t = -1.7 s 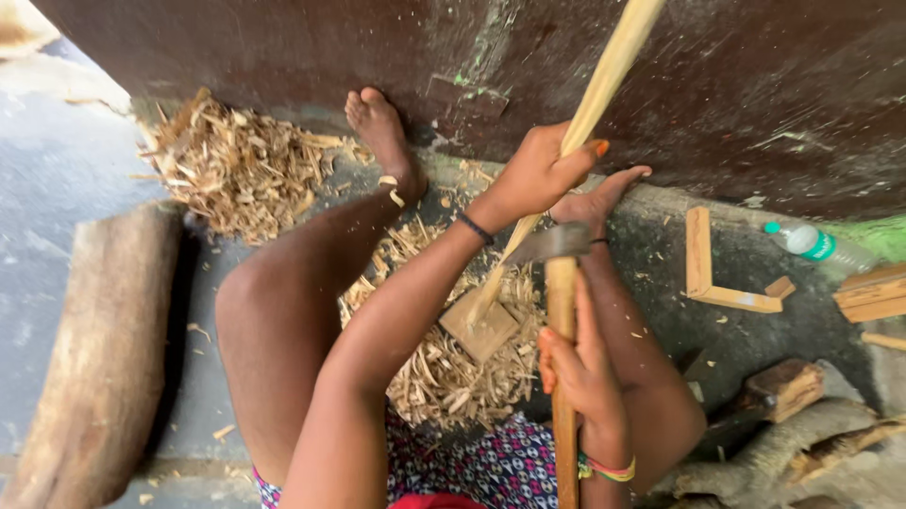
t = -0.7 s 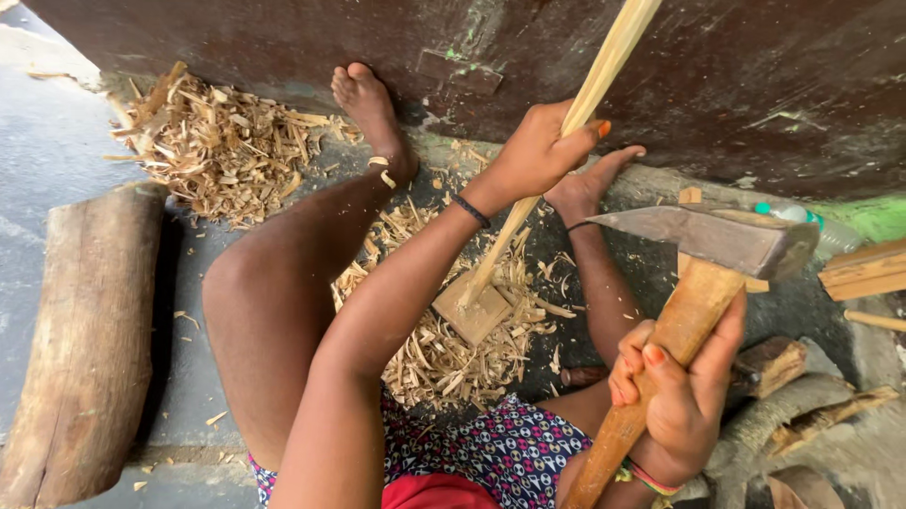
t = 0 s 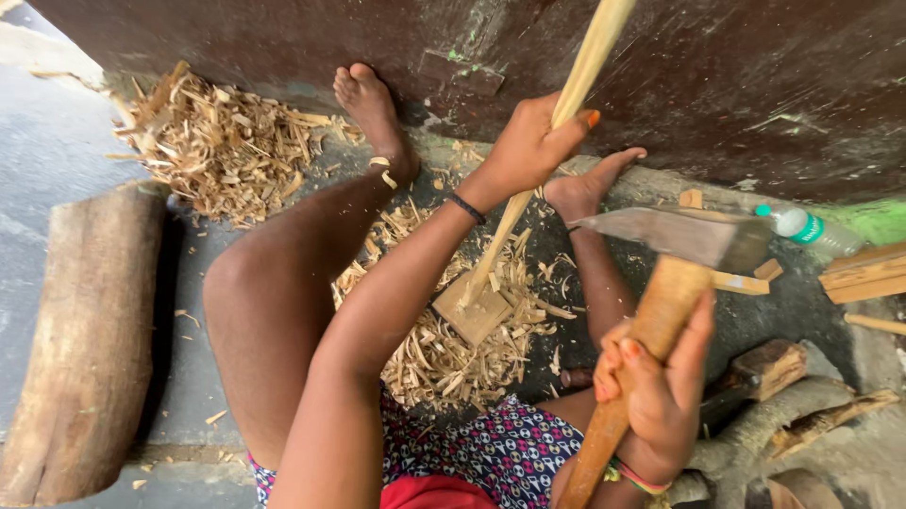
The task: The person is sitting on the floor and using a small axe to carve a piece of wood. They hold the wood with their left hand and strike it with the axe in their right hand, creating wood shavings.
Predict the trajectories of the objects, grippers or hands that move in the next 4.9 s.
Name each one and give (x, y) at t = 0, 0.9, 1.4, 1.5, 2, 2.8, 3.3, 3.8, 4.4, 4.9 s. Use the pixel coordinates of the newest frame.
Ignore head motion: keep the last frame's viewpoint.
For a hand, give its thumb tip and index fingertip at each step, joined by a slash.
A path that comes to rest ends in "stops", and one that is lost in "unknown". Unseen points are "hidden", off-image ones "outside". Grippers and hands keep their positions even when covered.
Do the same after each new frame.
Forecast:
long pale wooden stick: (558, 127) (577, 128) (562, 125) (560, 125) (559, 118) (555, 115) (553, 116) (572, 121) (552, 114) (543, 123)
small wooden-handled axe: (655, 328) (606, 325) (614, 317) (662, 319) (551, 317) (589, 315) (539, 322) (602, 325) (656, 321) (541, 326)
left hand: (588, 119)/(579, 131) (604, 126)/(601, 118) (591, 112)/(586, 108) (587, 114)/(589, 106) (587, 112)/(583, 97) (580, 107)/(576, 99) (582, 98)/(572, 96) (597, 113)/(596, 101) (580, 99)/(573, 97) (570, 112)/(568, 102)
right hand: (628, 344)/(697, 281) (584, 332)/(638, 271) (598, 324)/(661, 267) (639, 339)/(717, 275) (538, 310)/(574, 256) (569, 312)/(616, 257) (524, 315)/(552, 255) (586, 325)/(637, 272) (630, 338)/(704, 275) (530, 317)/(562, 261)

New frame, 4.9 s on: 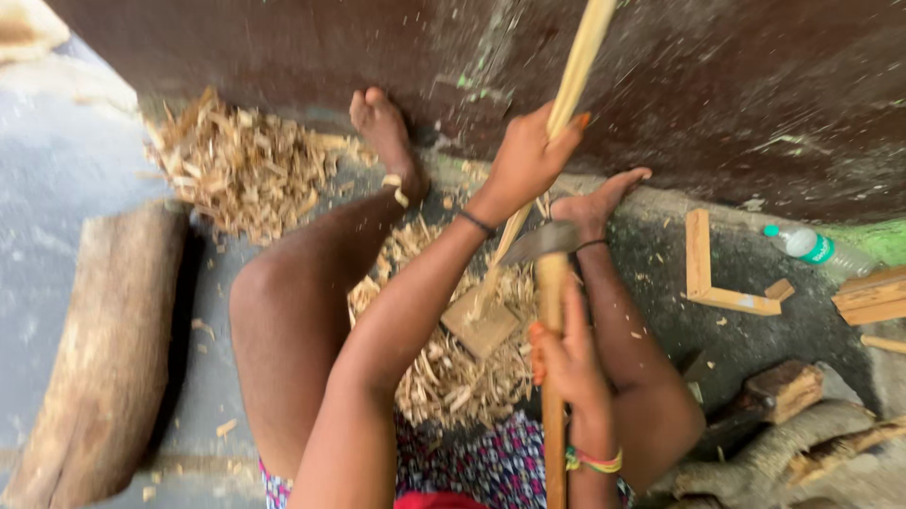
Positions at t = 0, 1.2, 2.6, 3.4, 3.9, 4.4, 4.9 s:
long pale wooden stick: (552, 136) (576, 132) (563, 130) (576, 133) (552, 134) (544, 125) (569, 136)
small wooden-handled axe: (552, 332) (567, 337) (626, 335) (568, 338) (629, 329) (547, 335) (553, 336)
left hand: (578, 124)/(576, 115) (602, 120)/(601, 109) (590, 112)/(585, 104) (602, 116)/(596, 109) (579, 106)/(573, 99) (567, 106)/(566, 96) (590, 123)/(593, 108)
right hand: (541, 324)/(572, 269) (549, 331)/(584, 278) (608, 339)/(667, 289) (542, 331)/(574, 276) (618, 335)/(678, 283) (529, 324)/(557, 268) (533, 325)/(559, 281)

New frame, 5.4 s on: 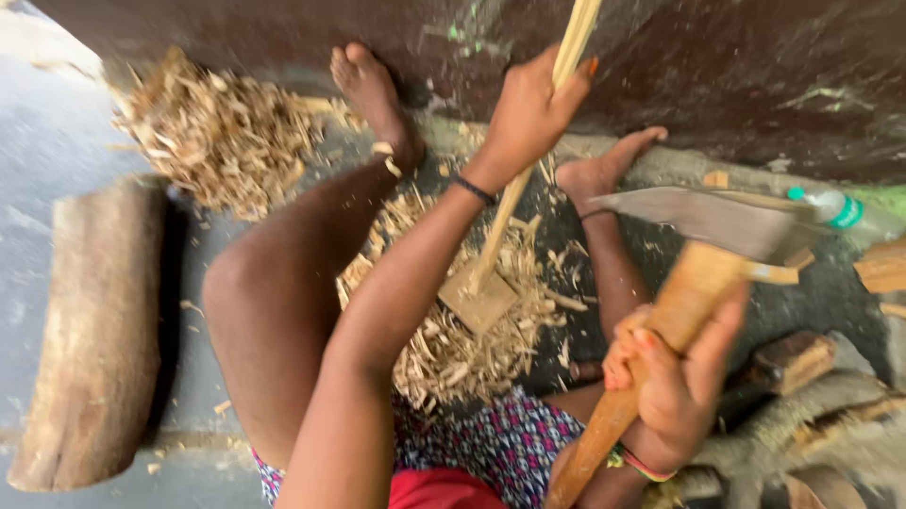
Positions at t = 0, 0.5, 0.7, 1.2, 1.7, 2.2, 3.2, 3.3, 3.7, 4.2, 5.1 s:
long pale wooden stick: (553, 96) (541, 97) (546, 97) (526, 108) (552, 101) (551, 104) (564, 132) (570, 130) (559, 152) (554, 130) (557, 127)
small wooden-handled axe: (668, 322) (536, 323) (642, 323) (521, 347) (569, 331) (644, 328) (531, 356) (531, 358) (528, 372) (543, 353) (607, 334)
left hand: (586, 71)/(579, 65) (569, 71)/(565, 57) (576, 71)/(573, 61) (559, 53)/(559, 44) (582, 76)/(577, 69) (580, 81)/(578, 70) (607, 110)/(605, 96) (614, 122)/(605, 110) (602, 149)/(583, 157) (595, 127)/(580, 139) (594, 134)/(577, 153)
right hand: (642, 335)/(727, 277) (522, 309)/(552, 251) (622, 340)/(703, 280) (507, 335)/(526, 282) (544, 330)/(584, 270) (621, 345)/(699, 281) (513, 326)/(540, 277) (519, 325)/(542, 282) (513, 332)/(535, 287) (525, 321)/(549, 273) (598, 338)/(656, 271)

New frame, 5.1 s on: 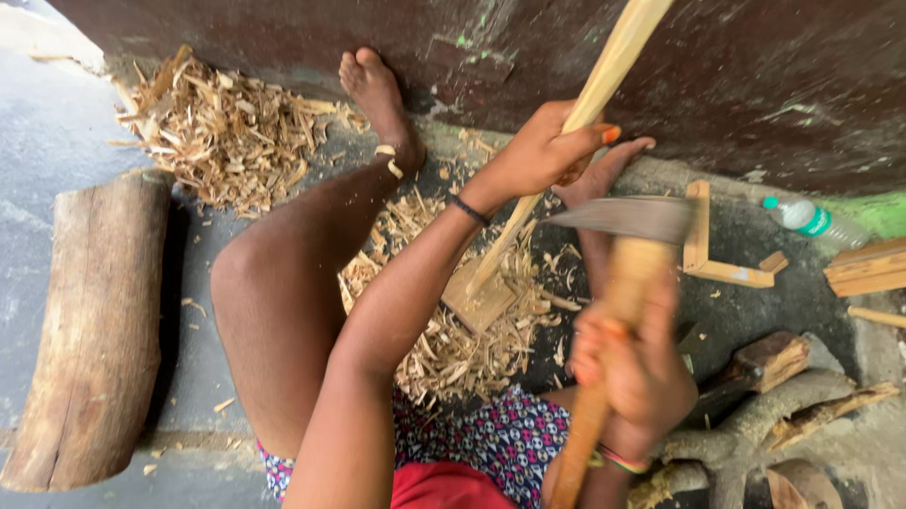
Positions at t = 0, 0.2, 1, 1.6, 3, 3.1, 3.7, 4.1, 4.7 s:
long pale wooden stick: (572, 127) (558, 121) (570, 121) (569, 123) (563, 110) (565, 110) (591, 134) (553, 112) (580, 119)
small wooden-handled axe: (617, 318) (697, 331) (612, 321) (679, 326) (636, 311) (675, 319) (620, 321) (522, 343) (619, 320)
left hand: (606, 135)/(590, 152) (596, 119)/(578, 139) (600, 124)/(584, 140) (594, 126)/(579, 142) (593, 113)/(578, 137) (595, 115)/(572, 134) (613, 141)/(618, 155) (586, 109)/(597, 118) (603, 128)/(615, 135)
right hand: (610, 321)/(661, 260) (671, 352)/(740, 289) (602, 334)/(645, 273) (651, 355)/(728, 284) (620, 326)/(690, 267) (652, 348)/(724, 276) (600, 336)/(667, 275) (505, 325)/(525, 267) (571, 319)/(625, 257)

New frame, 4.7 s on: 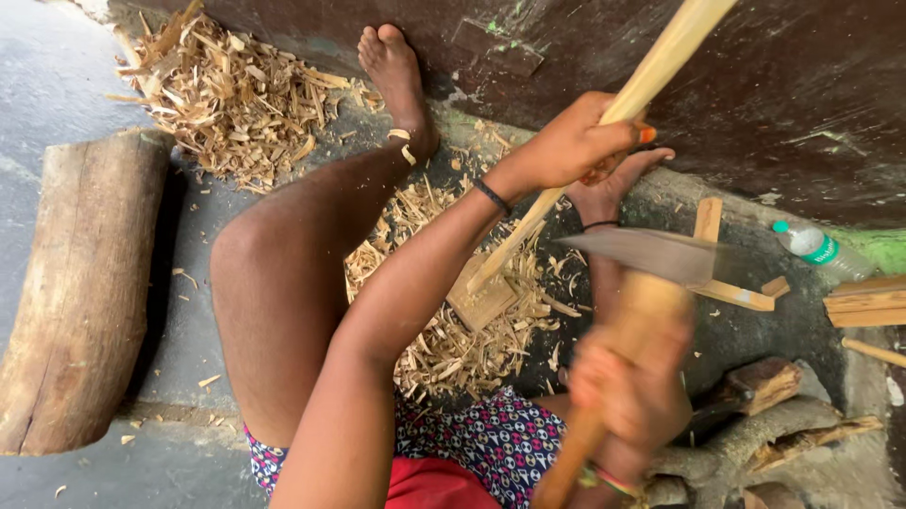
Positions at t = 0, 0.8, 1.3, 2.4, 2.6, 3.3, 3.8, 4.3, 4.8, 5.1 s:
long pale wooden stick: (606, 124) (604, 125) (594, 120) (609, 142) (572, 126) (589, 132) (564, 123) (578, 126) (582, 119) (588, 124)
small wooden-handled axe: (628, 339) (558, 329) (684, 343) (563, 346) (665, 348) (596, 324) (532, 334) (728, 360) (531, 333) (710, 344)
left hand: (629, 136)/(641, 144) (630, 133)/(629, 145) (629, 125)/(616, 141) (645, 132)/(652, 100) (614, 106)/(614, 94) (630, 123)/(631, 104) (599, 98)/(606, 83) (614, 111)/(620, 95) (615, 99)/(621, 87) (623, 111)/(624, 99)
right hand: (579, 334)/(639, 274) (535, 320)/(575, 262) (642, 367)/(738, 303) (551, 328)/(592, 275) (653, 359)/(738, 306) (578, 331)/(641, 279) (524, 312)/(553, 266) (704, 384)/(801, 333) (521, 319)/(551, 270) (673, 357)/(767, 305)

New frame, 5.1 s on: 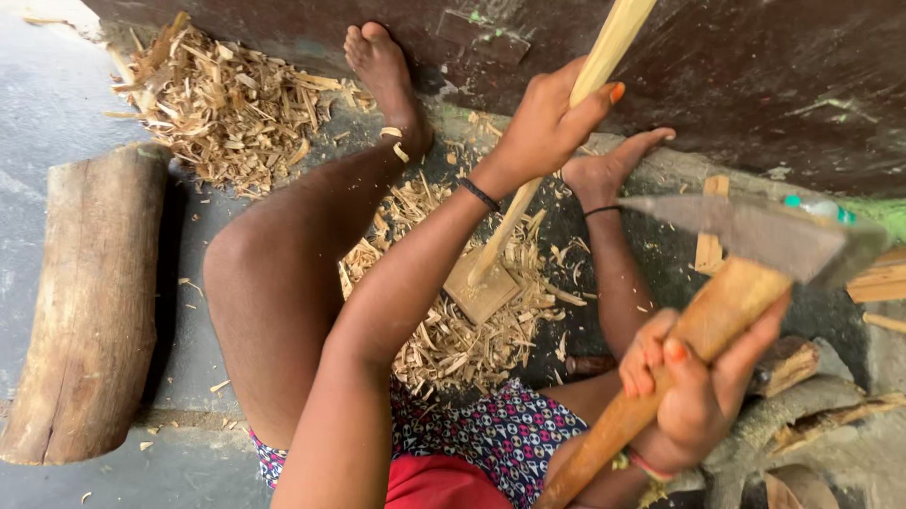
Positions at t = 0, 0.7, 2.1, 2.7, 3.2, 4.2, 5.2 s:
long pale wooden stick: (575, 107) (576, 97) (577, 98) (556, 90) (569, 105) (563, 106) (592, 110)
small wooden-handled axe: (705, 325) (651, 312) (574, 314) (537, 322) (577, 324) (535, 327) (655, 320)
left hand: (609, 92)/(610, 80) (607, 87)/(605, 77) (609, 86)/(606, 78) (587, 70)/(590, 67) (600, 89)/(598, 86) (588, 93)/(587, 96) (624, 96)/(620, 82)
right hand: (667, 340)/(764, 284) (626, 325)/(700, 267) (557, 307)/(606, 260) (525, 306)/(552, 252) (546, 310)/(581, 251) (523, 313)/(551, 257) (638, 329)/(712, 273)

